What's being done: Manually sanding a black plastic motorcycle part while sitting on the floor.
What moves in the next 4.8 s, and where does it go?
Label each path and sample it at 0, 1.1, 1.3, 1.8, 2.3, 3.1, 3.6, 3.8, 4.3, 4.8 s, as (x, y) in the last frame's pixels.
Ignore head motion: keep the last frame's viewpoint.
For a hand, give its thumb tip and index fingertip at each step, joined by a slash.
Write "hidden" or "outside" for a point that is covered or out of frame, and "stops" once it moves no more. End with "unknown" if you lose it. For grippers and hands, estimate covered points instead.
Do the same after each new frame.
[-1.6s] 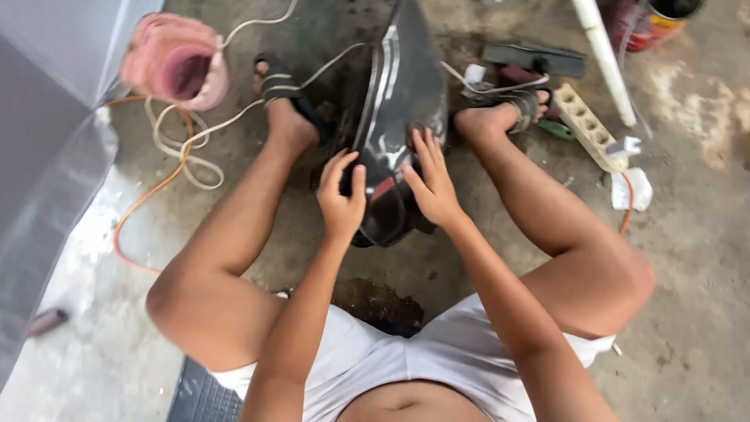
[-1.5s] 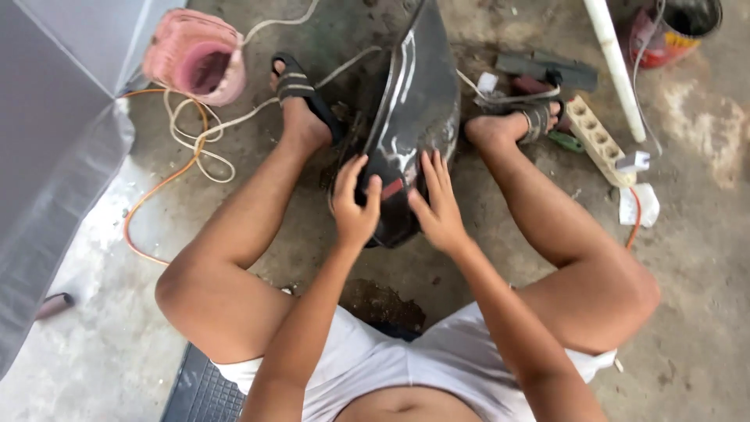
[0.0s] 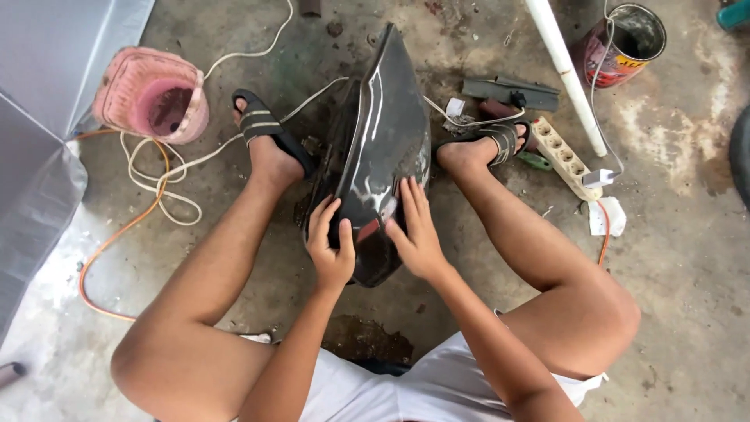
small dark piece of sandpaper: (407, 193) (405, 199) (403, 202) (402, 217) (402, 212) (406, 224) (408, 210) (412, 192) (405, 205) (408, 182)
left hand: (341, 218)/(338, 198) (340, 216)/(336, 197) (342, 217)/(338, 198) (345, 216)/(339, 197) (345, 216)/(339, 197) (346, 215)/(339, 196) (344, 216)/(339, 197) (347, 217)/(340, 197) (345, 214)/(339, 196) (351, 201)/(343, 183)
right hand: (383, 226)/(401, 182) (383, 233)/(400, 187) (386, 234)/(401, 190) (379, 254)/(399, 204) (377, 250)/(397, 198) (384, 255)/(404, 208) (385, 241)/(404, 196) (396, 219)/(410, 182) (383, 231)/(404, 187) (385, 210)/(404, 169)

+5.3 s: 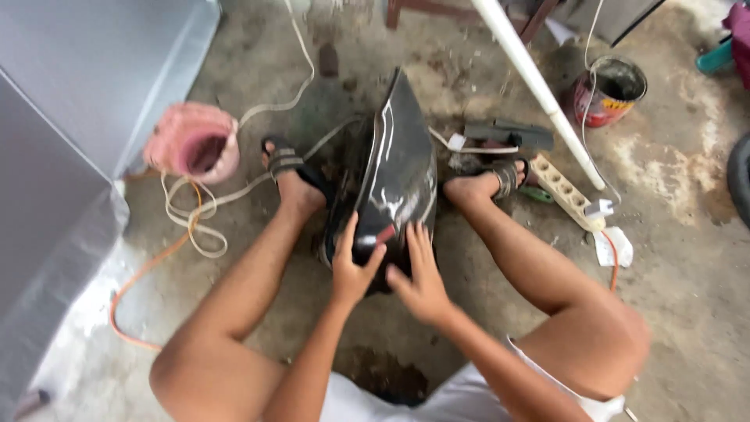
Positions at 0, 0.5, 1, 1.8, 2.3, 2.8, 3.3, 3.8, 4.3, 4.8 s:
small dark piece of sandpaper: (412, 237) (414, 235) (420, 220) (414, 230) (419, 198) (416, 218) (415, 217) (421, 207) (408, 219) (420, 204)
right hand: (389, 265)/(409, 222) (387, 269)/(407, 222) (402, 246)/(414, 209) (399, 260)/(409, 219) (404, 229)/(414, 193) (395, 246)/(408, 204) (394, 249)/(410, 204) (395, 241)/(414, 198) (388, 256)/(403, 207) (398, 237)/(410, 196)

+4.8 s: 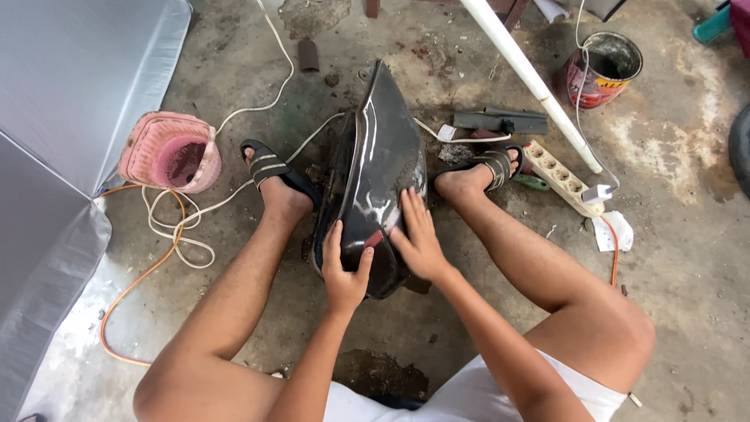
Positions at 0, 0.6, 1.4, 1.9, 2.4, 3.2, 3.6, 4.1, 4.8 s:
small dark piece of sandpaper: (408, 203) (391, 215) (404, 201) (394, 223) (405, 212) (408, 222) (397, 230) (411, 216) (407, 205)
right hand: (386, 239)/(397, 195) (372, 256)/(382, 204) (383, 242)/(389, 198) (373, 263)/(386, 211) (383, 253)/(394, 204) (385, 260)/(400, 210) (377, 271)/(392, 218) (386, 255)/(402, 208) (384, 245)/(398, 197)

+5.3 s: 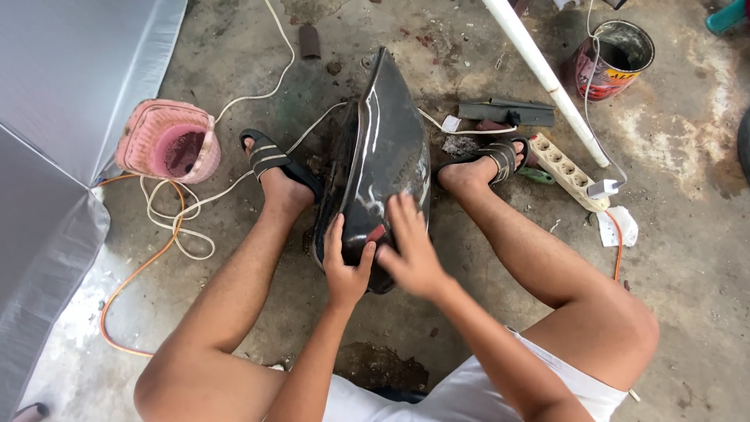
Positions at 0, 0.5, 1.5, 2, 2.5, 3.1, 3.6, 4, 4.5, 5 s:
small dark piece of sandpaper: (398, 210) (394, 205) (398, 212) (408, 207) (397, 213) (410, 217) (406, 245) (406, 244) (411, 237) (417, 207)
right hand: (377, 246)/(391, 196) (376, 245)/(386, 194) (378, 251)/(391, 200) (385, 243)/(400, 196) (375, 251)/(389, 200) (386, 248)/(403, 203) (380, 276)/(404, 230) (383, 275)/(406, 230) (387, 271)/(406, 223) (402, 237)/(412, 197)

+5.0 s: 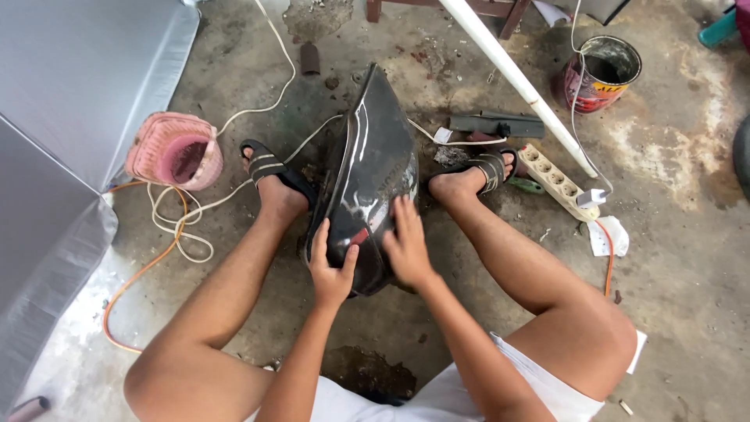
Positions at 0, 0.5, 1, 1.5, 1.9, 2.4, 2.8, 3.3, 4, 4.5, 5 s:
small dark piece of sandpaper: (400, 211) (402, 209) (400, 233) (385, 252) (383, 247) (383, 236) (383, 233) (391, 213) (385, 224) (398, 203) (387, 210)
right hand: (385, 240)/(395, 202) (386, 236)/(401, 202) (377, 254)/(396, 220) (363, 276)/(388, 237) (360, 275)/(383, 233) (365, 271)/(378, 225) (363, 271)/(378, 221) (370, 245)/(384, 204) (373, 251)/(381, 211) (386, 229)/(391, 195) (375, 240)/(380, 200)

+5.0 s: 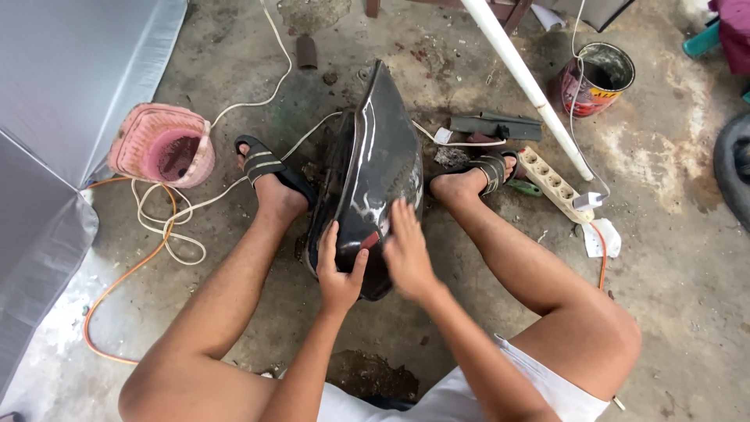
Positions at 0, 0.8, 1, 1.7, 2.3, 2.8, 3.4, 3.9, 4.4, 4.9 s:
small dark piece of sandpaper: (398, 213) (390, 217) (403, 203) (393, 220) (386, 233) (401, 216) (397, 239) (402, 232) (407, 222) (404, 241)
right hand: (386, 244)/(391, 203) (372, 252)/(380, 205) (386, 237)/(389, 199) (381, 253)/(387, 210) (374, 267)/(382, 220) (381, 247)/(395, 207) (373, 274)/(393, 225) (379, 264)/(397, 218) (387, 254)/(405, 215) (382, 272)/(401, 229)

